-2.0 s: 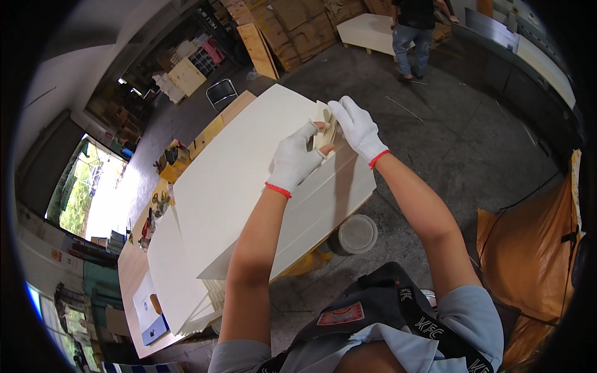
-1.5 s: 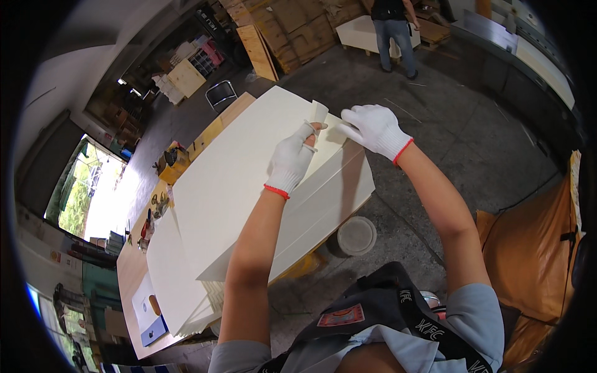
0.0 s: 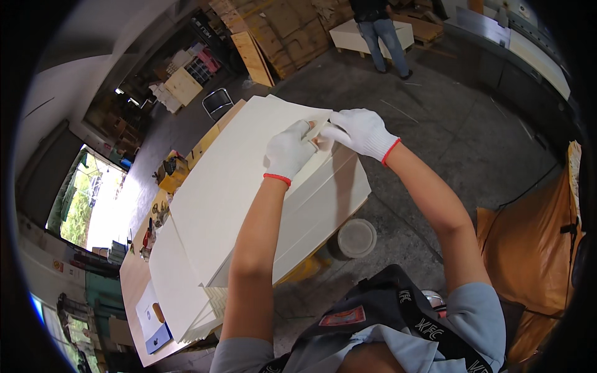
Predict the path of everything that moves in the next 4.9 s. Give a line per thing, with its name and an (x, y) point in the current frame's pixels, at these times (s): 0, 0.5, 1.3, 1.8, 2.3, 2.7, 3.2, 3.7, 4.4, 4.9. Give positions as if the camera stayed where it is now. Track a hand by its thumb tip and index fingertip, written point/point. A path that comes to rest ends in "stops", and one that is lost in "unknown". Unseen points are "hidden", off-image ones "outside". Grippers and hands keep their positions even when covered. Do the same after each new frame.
left hand: (314, 140)/(309, 125) (320, 150)/(311, 133) (313, 145)/(312, 131) (323, 151)/(317, 133) (317, 148)/(318, 132) (325, 153)/(319, 134) (321, 159)/(323, 136) (314, 141)/(308, 129) (312, 146)/(309, 131) (318, 149)/(314, 133)
right hand: (325, 131)/(336, 125) (328, 114)/(331, 124) (329, 115)/(333, 122) (329, 115)/(334, 123) (329, 116)/(333, 122) (330, 115)/(335, 122) (343, 128)/(356, 134) (324, 130)/(335, 126) (328, 117)/(329, 122) (331, 116)/(330, 121)

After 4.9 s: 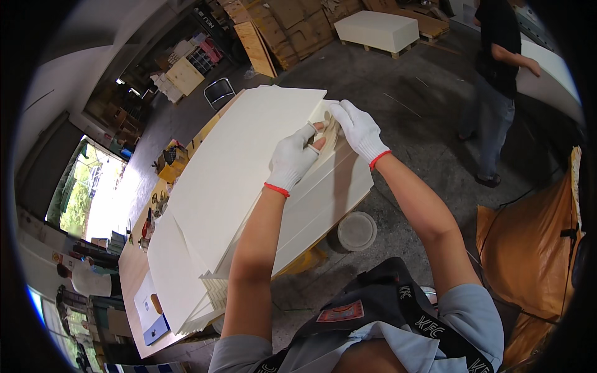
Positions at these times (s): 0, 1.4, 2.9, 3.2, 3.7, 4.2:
batch of large white paper sheets: (237, 165) (236, 167) (245, 235) (202, 260) (136, 265) (171, 268)
left hand: (320, 140)/(317, 124) (326, 144)/(321, 125) (244, 266)/(250, 254) (214, 298)/(208, 288) (162, 323)/(160, 313) (191, 310)/(191, 307)
right hand: (335, 107)/(334, 112) (335, 108)/(339, 114) (382, 179)/(372, 179) (330, 173)/(320, 158) (172, 292)/(176, 276) (197, 274)/(204, 273)

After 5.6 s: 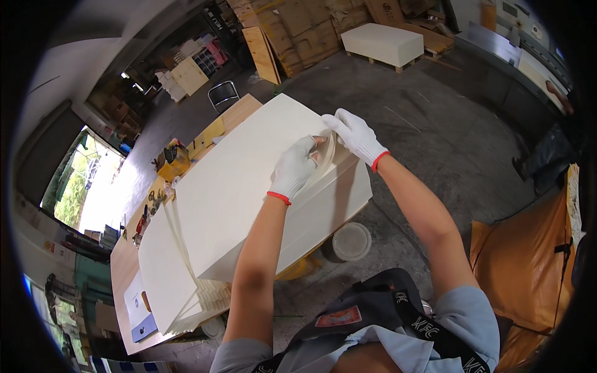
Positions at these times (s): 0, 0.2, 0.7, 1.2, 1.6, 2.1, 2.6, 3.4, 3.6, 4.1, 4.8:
left hand: (318, 155)/(317, 141) (322, 155)/(318, 140) (316, 147)/(314, 132) (326, 156)/(318, 138) (315, 148)/(316, 136) (326, 154)/(322, 138) (329, 158)/(325, 140) (325, 143)/(322, 127) (325, 146)/(321, 131) (328, 151)/(322, 134) (325, 149)/(324, 136)
right hand: (327, 118)/(339, 131) (334, 114)/(340, 131) (334, 117)/(340, 131) (337, 116)/(342, 131) (335, 117)/(341, 131) (337, 116)/(341, 130) (339, 117)/(343, 131) (336, 139)/(348, 132) (334, 122)/(340, 133) (341, 119)/(341, 128) (340, 120)/(343, 130)

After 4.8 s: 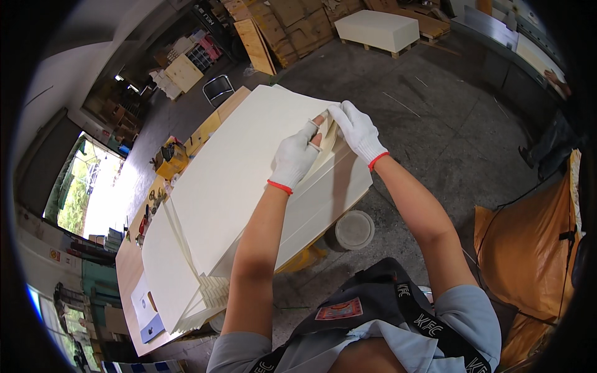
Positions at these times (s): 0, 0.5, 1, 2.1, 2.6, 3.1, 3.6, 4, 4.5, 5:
left hand: (321, 137)/(318, 125) (328, 142)/(324, 126) (326, 145)/(329, 128) (327, 153)/(328, 134) (322, 133)/(317, 121) (327, 145)/(320, 127) (326, 145)/(323, 129) stops
right hand: (334, 107)/(339, 118) (335, 106)/(338, 117) (342, 106)/(345, 117) (345, 136)/(357, 129) (333, 121)/(341, 120) (337, 110)/(338, 119) stops

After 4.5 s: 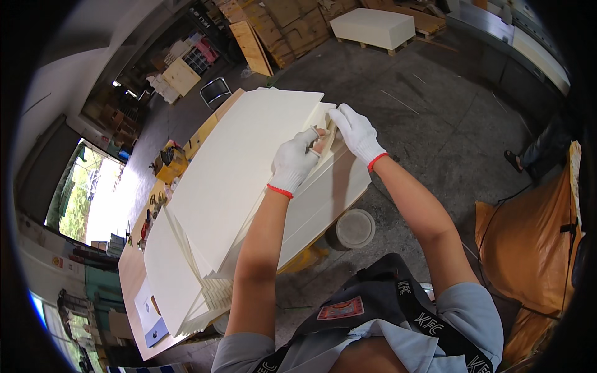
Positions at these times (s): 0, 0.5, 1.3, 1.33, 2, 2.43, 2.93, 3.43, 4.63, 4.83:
batch of large white paper sheets: (237, 168) (237, 167) (236, 168) (236, 168) (248, 190) (264, 231) (126, 270) (169, 268) (170, 260) (170, 260)
left hand: (323, 145)/(320, 132) (326, 147)/(321, 130) (328, 149)/(322, 127) (329, 149)/(322, 126) (246, 262)/(264, 249) (241, 277)/(237, 266) (143, 331)/(141, 317) (185, 307)/(186, 303) (314, 145)/(308, 136) (315, 147)/(312, 135)
right hand: (333, 111)/(336, 117) (334, 110)/(336, 116) (335, 108)/(337, 118) (336, 108)/(337, 117) (299, 180)/(294, 180) (378, 181)/(369, 172) (167, 289)/(154, 272) (192, 272)/(203, 272) (325, 133)/(338, 120) (320, 111)/(334, 124)

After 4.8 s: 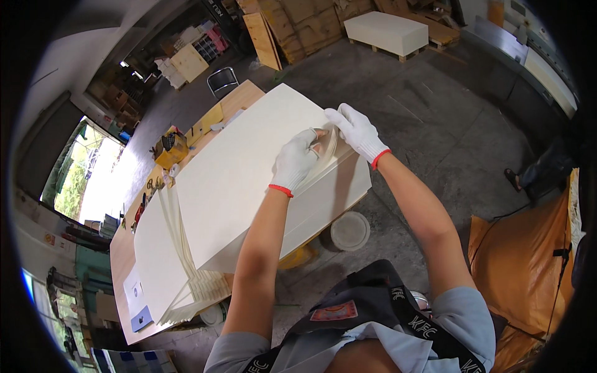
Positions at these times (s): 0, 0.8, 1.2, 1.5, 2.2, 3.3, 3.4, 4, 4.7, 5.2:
left hand: (320, 147)/(318, 134) (320, 145)/(319, 132) (329, 151)/(321, 132) (317, 141)/(317, 127) (316, 139)/(320, 124) (326, 156)/(330, 131) (325, 155)/(328, 129) (325, 145)/(318, 128) (324, 147)/(324, 132) (326, 146)/(324, 132)
right hand: (329, 111)/(340, 125) (337, 110)/(342, 123) (338, 110)/(342, 123) (336, 112)/(342, 124) (347, 140)/(361, 136) (351, 117)/(358, 122) (348, 132)/(365, 135) (334, 115)/(339, 126) (340, 114)/(342, 125) (341, 114)/(341, 122)

